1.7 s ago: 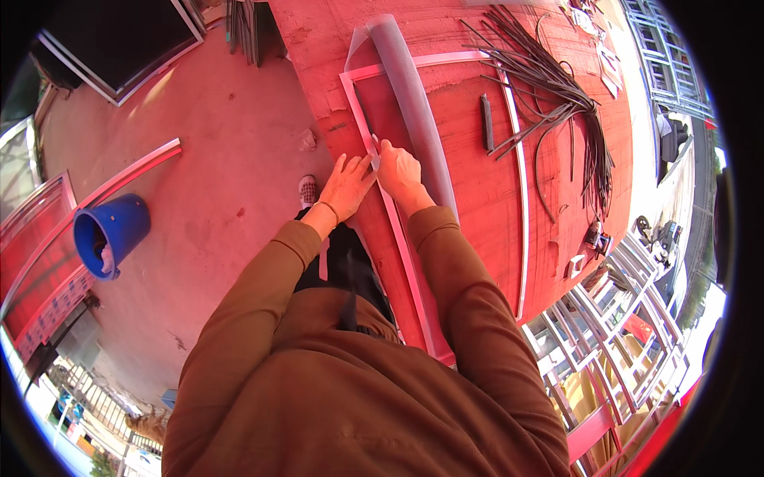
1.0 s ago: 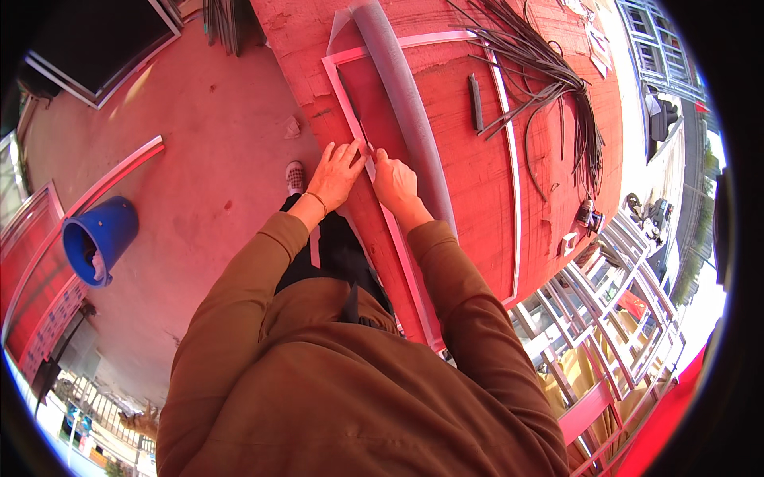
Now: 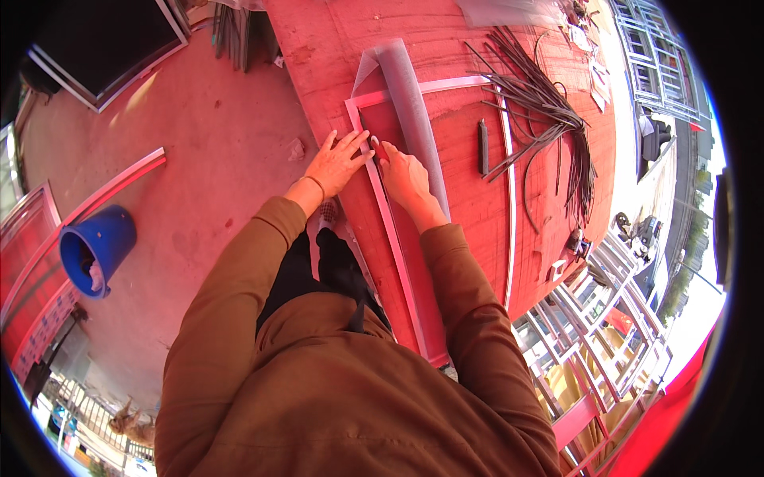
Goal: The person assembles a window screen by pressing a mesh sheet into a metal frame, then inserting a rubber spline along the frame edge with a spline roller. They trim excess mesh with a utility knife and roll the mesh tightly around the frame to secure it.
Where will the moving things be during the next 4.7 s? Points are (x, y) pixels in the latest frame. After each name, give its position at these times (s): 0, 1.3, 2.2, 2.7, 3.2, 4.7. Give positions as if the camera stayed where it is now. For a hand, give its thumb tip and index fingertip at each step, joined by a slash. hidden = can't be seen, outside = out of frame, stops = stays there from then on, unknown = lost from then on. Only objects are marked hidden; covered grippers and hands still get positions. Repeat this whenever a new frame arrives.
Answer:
white metal screen frame: (448, 215) (452, 212) (452, 212) (452, 212) (452, 212) (439, 229)
red-handled spline roller: (380, 150) (384, 176) (370, 197) (320, 43) (339, 28) (339, 28)
black utility knife: (483, 147) (483, 147) (483, 147) (481, 139) (412, 162) (378, 251)
left hand: (350, 166)/(371, 150) (337, 169)/(344, 143) (370, 203)/(369, 205) (328, 57)/(312, 51) (426, 176)/(420, 172) (379, 244)/(374, 238)
right hand: (384, 162)/(386, 144) (389, 186)/(391, 176) (377, 215)/(383, 204) (473, 157)/(483, 157) (430, 187)/(440, 180) (398, 275)/(403, 273)

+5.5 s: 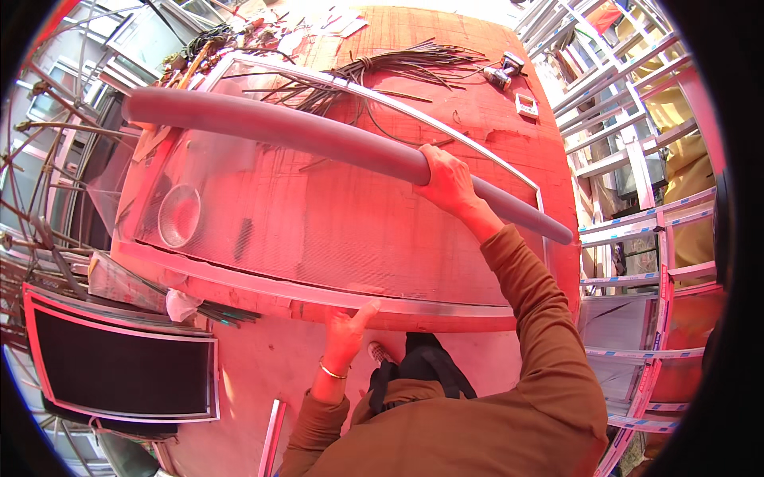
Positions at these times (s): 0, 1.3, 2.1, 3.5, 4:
white metal screen frame: (346, 197) (428, 243) (409, 240) (397, 212) (397, 212)
roll of grey screen mesh: (358, 147) (423, 311) (398, 305) (387, 301) (387, 314)
left hand: (375, 302)/(373, 293) (526, 202)/(496, 199) (354, 307)/(365, 285) (340, 306)/(344, 289) (280, 316)/(278, 296)
right hand: (417, 181)/(422, 156) (446, 306)/(437, 305) (439, 300)/(428, 314) (434, 315)/(437, 290) (433, 323)/(438, 306)

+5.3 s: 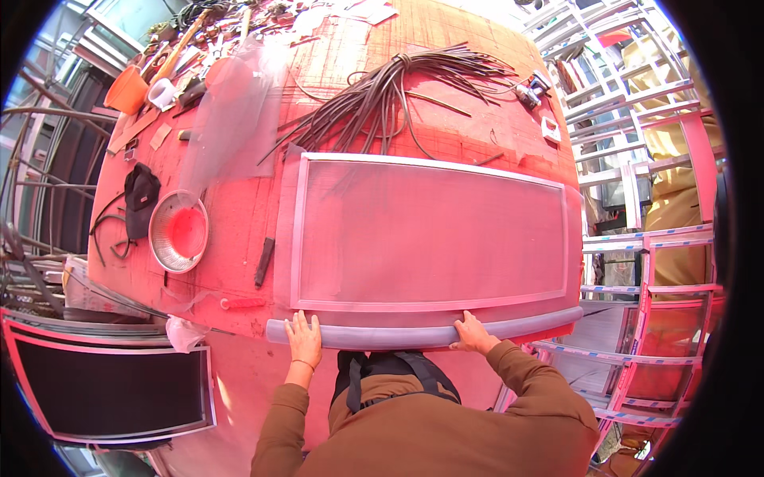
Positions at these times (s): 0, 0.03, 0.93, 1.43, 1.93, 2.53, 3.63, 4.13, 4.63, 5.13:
roll of grey screen mesh: (424, 336) (422, 336) (403, 334) stops
black rubber spline strip: hidden hidden (284, 98) (316, 160) (263, 319) (269, 304) (308, 265) (304, 279) (283, 270) (304, 269)
left hand: (313, 335)/(312, 317) (314, 335)/(313, 317) (333, 345)/(321, 321) (333, 340)/(319, 318) (282, 333)/(280, 309) (275, 315)/(282, 312) (311, 190)/(304, 196) (311, 189)/(305, 194) (292, 300)/(300, 294) (300, 304)/(301, 300)
right hand: (453, 346)/(458, 326) (451, 341)/(456, 323) (284, 102)/(276, 111) (303, 170)/(298, 179) (316, 336)/(315, 333) (323, 371)/(323, 353) (314, 295)/(316, 293) (308, 307)/(311, 306) (313, 304)/(315, 302) (327, 302)/(331, 301)

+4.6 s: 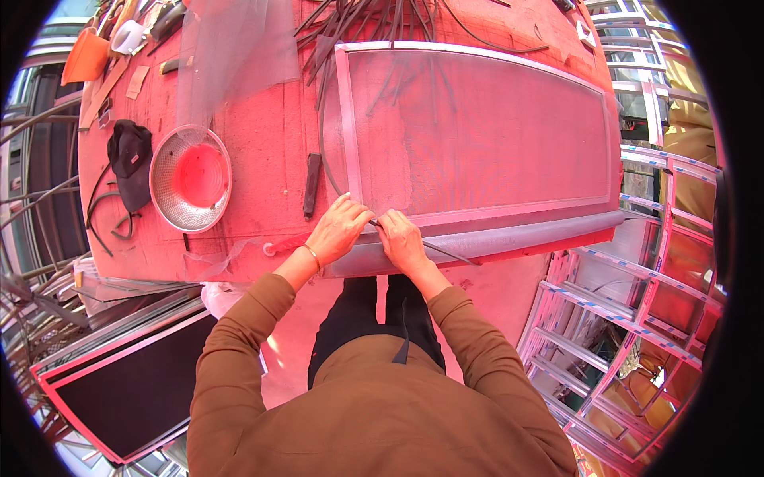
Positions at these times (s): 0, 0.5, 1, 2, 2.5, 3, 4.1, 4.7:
red-handled spline roller: (284, 246) (284, 246) (284, 246) (284, 246) (284, 246) (276, 248) (380, 215) (401, 198)
black rubber spline strip: (338, 191) (361, 185) (351, 198) (341, 218) (349, 219) (350, 215) (362, 217) (371, 214)
left hand: (357, 226)/(366, 216) (362, 229)/(364, 223) (357, 224)/(355, 214) (361, 220)/(361, 220) (378, 236)/(372, 223) (396, 239)/(378, 218) (395, 230)/(380, 213) (391, 226)/(380, 213)
right hand: (381, 225)/(383, 222) (396, 220)/(400, 218) (387, 225)/(389, 223) (386, 217)/(383, 215) (382, 212)/(378, 207) (292, 243)/(288, 232) (394, 213)/(392, 206) (408, 205)/(412, 196)

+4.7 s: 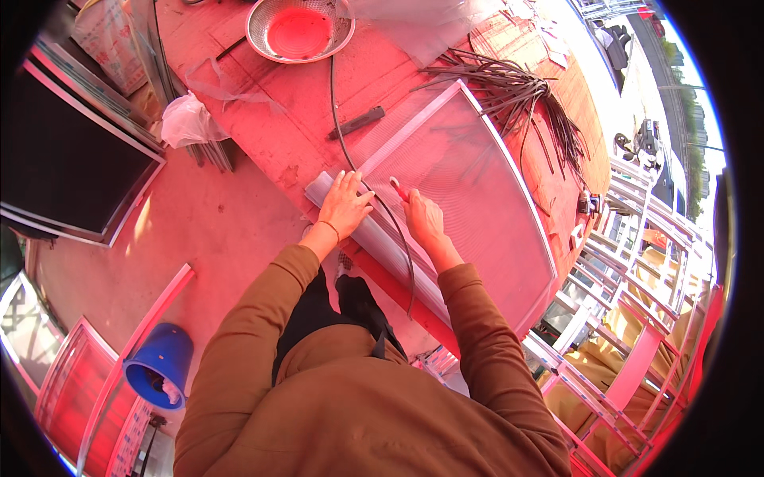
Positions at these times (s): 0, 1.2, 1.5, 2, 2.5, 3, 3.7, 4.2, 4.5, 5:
roll of grey screen mesh: (400, 262) (436, 297) (440, 298) (440, 300) (431, 295) (424, 290) (430, 298) (427, 291) stops
red-handled spline roller: (402, 193) (466, 280) (465, 282) (463, 284) (461, 283) (453, 280) (452, 277) (438, 256) stops
black rubber spline strip: (365, 186) (393, 207) (395, 207) (400, 210) (400, 211) (399, 214) (396, 220) stops
left hand: (370, 207)/(371, 191) (438, 285)/(436, 270) (440, 289)/(441, 275) (442, 292)/(446, 274) (445, 294)/(445, 275) (445, 293)/(445, 276) (427, 271)/(427, 251) stops
right hand: (396, 205)/(404, 203) (456, 288)/(463, 286) (457, 290)/(463, 288) (457, 292)/(462, 290) (461, 289)/(462, 282) (455, 284)/(455, 280) (453, 276)/(454, 274) (443, 259)/(442, 253) stops

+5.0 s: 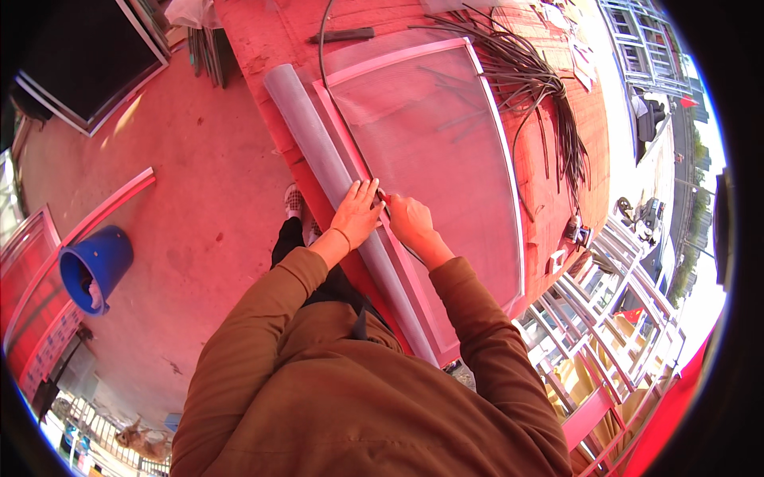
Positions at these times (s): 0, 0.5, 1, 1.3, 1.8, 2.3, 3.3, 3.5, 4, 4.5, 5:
roll of grey screen mesh: (362, 233) (363, 239) (363, 237) (357, 222) (356, 217) stops
red-handled spline roller: (387, 199) (385, 197) (392, 215) (384, 169) (368, 154) (344, 113) (349, 126) (373, 129) (505, 148) (493, 153) (540, 175)
black rubber spline strip: (350, 134) (354, 139) (351, 139) (349, 133) (343, 127) (337, 97) stops
bundle of black rubber splines: (543, 79) (543, 79) (543, 79) (543, 79) (543, 79) (543, 79) (543, 79) (543, 79) (543, 79) (543, 79) (501, 154)
left hand: (379, 225)/(383, 201) (372, 212)/(375, 195) (366, 206)/(371, 189) (356, 176)/(361, 152) (359, 178)/(360, 156) (349, 168)/(345, 145) (346, 219)/(344, 193) (303, 231)/(299, 205) (257, 276)/(246, 258) (268, 274)/(255, 256) (284, 272)/(278, 252)
right hand: (392, 210)/(395, 206) (390, 208)/(392, 206) (400, 223)/(402, 225) (389, 181)/(391, 171) (375, 160)/(376, 158) (355, 126)/(355, 123) (357, 139)/(358, 137) (379, 138)/(385, 133) (496, 153)/(504, 147) (490, 161)/(497, 156) (521, 184)/(520, 179)

